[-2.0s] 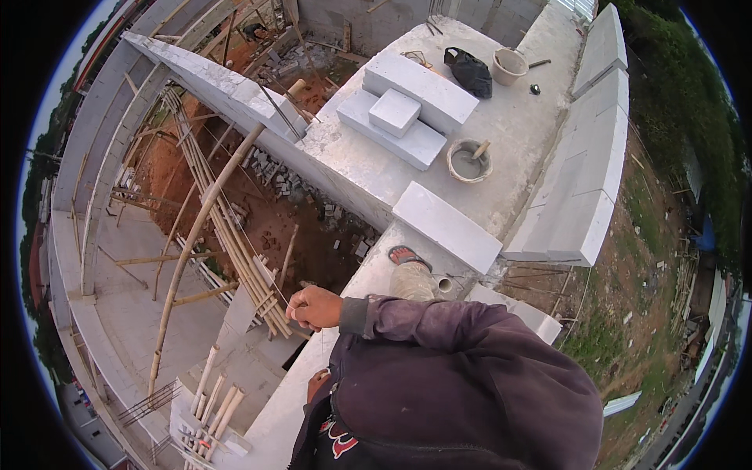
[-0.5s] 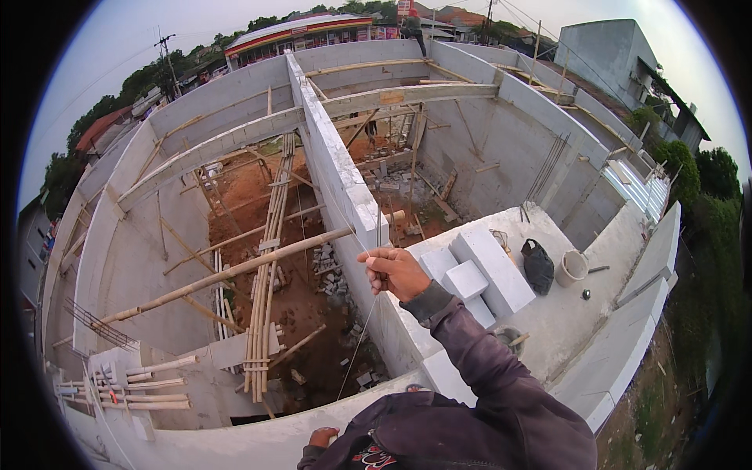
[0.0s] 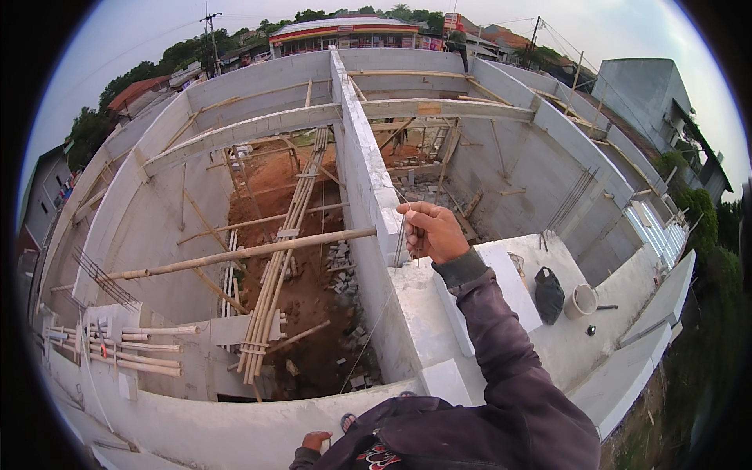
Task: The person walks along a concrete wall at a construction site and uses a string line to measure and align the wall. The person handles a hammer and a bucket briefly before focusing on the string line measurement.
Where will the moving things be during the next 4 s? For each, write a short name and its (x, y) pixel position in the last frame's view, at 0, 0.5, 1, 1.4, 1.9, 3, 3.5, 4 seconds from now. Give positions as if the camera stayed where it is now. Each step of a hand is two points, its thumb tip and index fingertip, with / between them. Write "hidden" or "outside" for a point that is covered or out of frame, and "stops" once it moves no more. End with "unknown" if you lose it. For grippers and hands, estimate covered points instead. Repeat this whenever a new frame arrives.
white string line: (397, 223) (390, 238) (373, 256) (357, 280) (350, 286) (347, 289) stops
right hand: (410, 214)/(400, 211) (402, 233)/(389, 233) (387, 255)/(374, 258) (364, 302)/(351, 305) (356, 306)/(344, 309) (355, 307)/(345, 311) stops

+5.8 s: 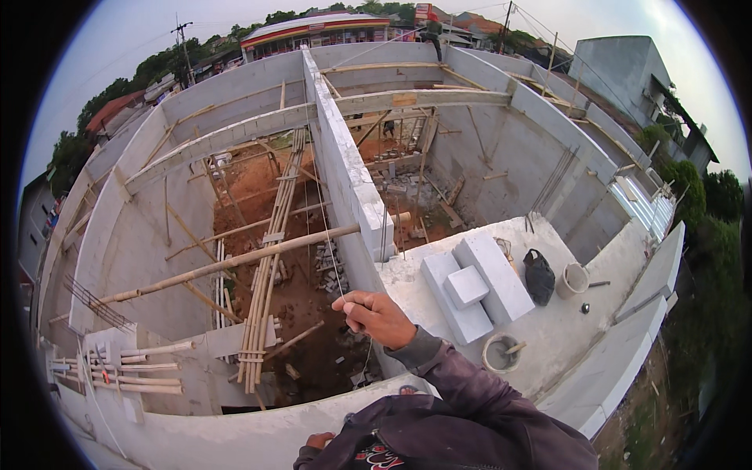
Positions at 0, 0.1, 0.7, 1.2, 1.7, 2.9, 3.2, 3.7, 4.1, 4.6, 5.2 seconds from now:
white string line: (341, 290) (340, 283) (344, 282) (347, 282) (357, 247) (356, 248) (357, 253) (356, 260) (357, 263) (354, 271) (353, 311)
right hand: (347, 304)/(337, 308) (348, 301)/(339, 305) (352, 298)/(341, 302) (357, 296)/(345, 299) (362, 255)/(353, 260) (365, 256)/(355, 261) (366, 259)/(356, 263) (362, 270)/(353, 274) (365, 273)/(355, 278) (361, 281)/(351, 287) (359, 324)/(352, 329)

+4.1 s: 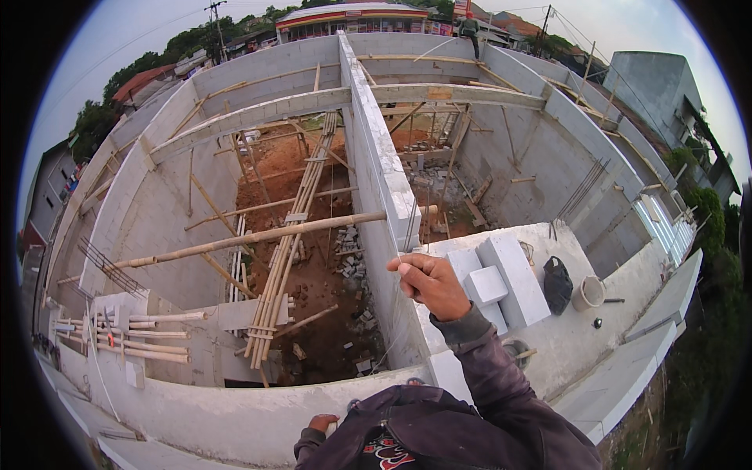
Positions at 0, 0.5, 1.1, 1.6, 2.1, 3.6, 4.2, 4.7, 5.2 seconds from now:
white string line: (395, 254) (390, 262) (381, 302) (414, 299) (426, 228) (424, 77) (422, 70) outside (403, 63)
spool of string: (331, 428) (330, 430) (331, 427) (401, 340) (437, 246) (411, 203) (407, 251) (409, 167) (417, 155)
left hand: (335, 423)/(340, 419) (334, 423)/(340, 420) (338, 419)/(337, 413) (393, 327)/(408, 315) (421, 234)/(444, 232) (408, 192)/(408, 198) (413, 246)/(404, 248) (418, 163)/(409, 166) (427, 150)/(417, 157)
right hand: (402, 265)/(390, 269) (396, 273)/(385, 277) (386, 316)/(377, 320) (426, 325)/(420, 328) (469, 283)/(464, 286) (429, 76)/(422, 78) (424, 71)/(418, 73) (392, 17)/(390, 19) (399, 53)/(399, 54)

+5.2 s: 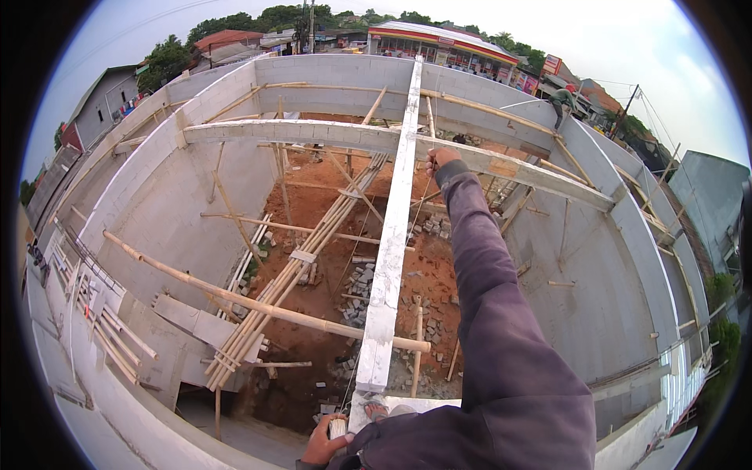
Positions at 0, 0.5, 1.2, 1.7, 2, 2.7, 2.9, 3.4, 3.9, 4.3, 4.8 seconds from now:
white string line: (429, 174) (423, 57) (380, 169) (400, 296) (446, 164) (433, 121) (402, 153) (352, 238) (355, 305) (369, 313) (382, 205)
spool of string: (337, 430) (334, 427) (311, 441) (301, 440) (301, 439) (292, 467) hidden hidden hidden hidden outside
left hand: (351, 437)/(345, 420) (348, 434)/(343, 417) (325, 444)/(315, 429) (311, 443)/(305, 429) (308, 439)/(303, 426) (297, 465)/(296, 460) outside outside outside outside outside
right hand: (429, 150)/(426, 153) (436, 64)/(425, 49) (383, 169)/(394, 147) (406, 295)/(399, 290) (457, 124)/(445, 121) (445, 86)/(438, 84) (414, 138)/(406, 135) (368, 218)/(364, 215) (370, 290)/(364, 291) (377, 303)/(369, 304) (391, 199)/(385, 190)

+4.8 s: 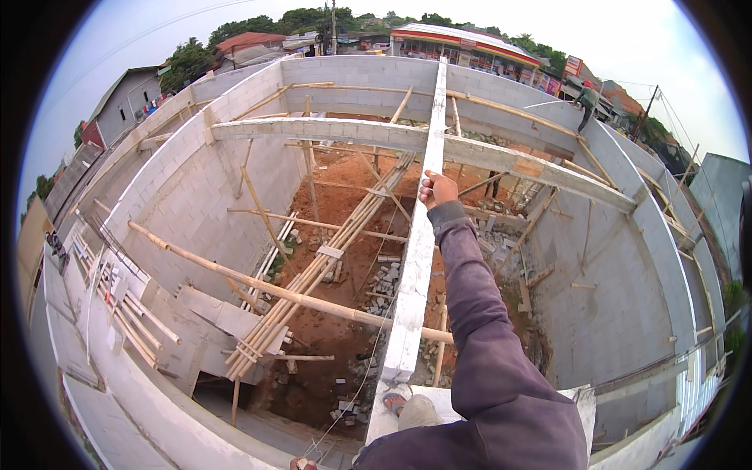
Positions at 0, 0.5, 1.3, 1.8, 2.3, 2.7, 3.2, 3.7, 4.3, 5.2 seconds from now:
white string line: (423, 182) (386, 223) (417, 245) (413, 241) (411, 235) (411, 227) (413, 227) (412, 217) (417, 215) (412, 210)
spool of string: (302, 464) (296, 454) (299, 432) (299, 432) (295, 425) (294, 424) (296, 425) (300, 430) (305, 435) (302, 444)
left hand: (324, 468)/(314, 467) (300, 451)/(300, 450) (299, 418)/(297, 418) (300, 414)/(298, 415) (295, 409)/(293, 411) (295, 414)/(293, 417) (296, 416)/(294, 417) (300, 420)/(298, 422) (302, 422)/(301, 425) (297, 429)/(298, 433)
right hand: (431, 177)/(426, 170) (395, 239)/(384, 240) (420, 265)/(413, 266) (415, 261)/(409, 261) (412, 252)/(406, 252) (413, 243)/(405, 241) (417, 243)/(408, 241) (417, 234)/(408, 231) (419, 233)/(409, 231) (411, 224)/(402, 223)

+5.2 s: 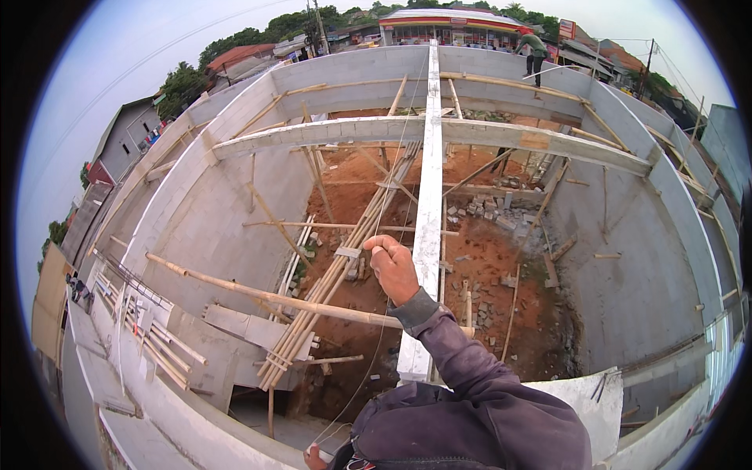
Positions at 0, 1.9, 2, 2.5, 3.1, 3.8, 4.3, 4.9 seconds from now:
white string line: (375, 233) (380, 241) (380, 240) (382, 229) (380, 230) (393, 232) (407, 234) (410, 236)
spool of string: (318, 452) (322, 461) (322, 459) (321, 453) (324, 453) (332, 451) stops
left hand: (312, 440)/(315, 443) (318, 450)/(318, 452) (319, 448)/(318, 450) (317, 443)/(317, 446) (317, 441)/(318, 444) (326, 443)/(325, 446) stops
right hand: (375, 249)/(366, 248) (380, 258)/(372, 258) (381, 252)/(373, 253) (383, 245)/(376, 246) (381, 245)/(373, 246) (403, 241)/(395, 240) (416, 234)/(410, 232) (417, 238)/(410, 236)

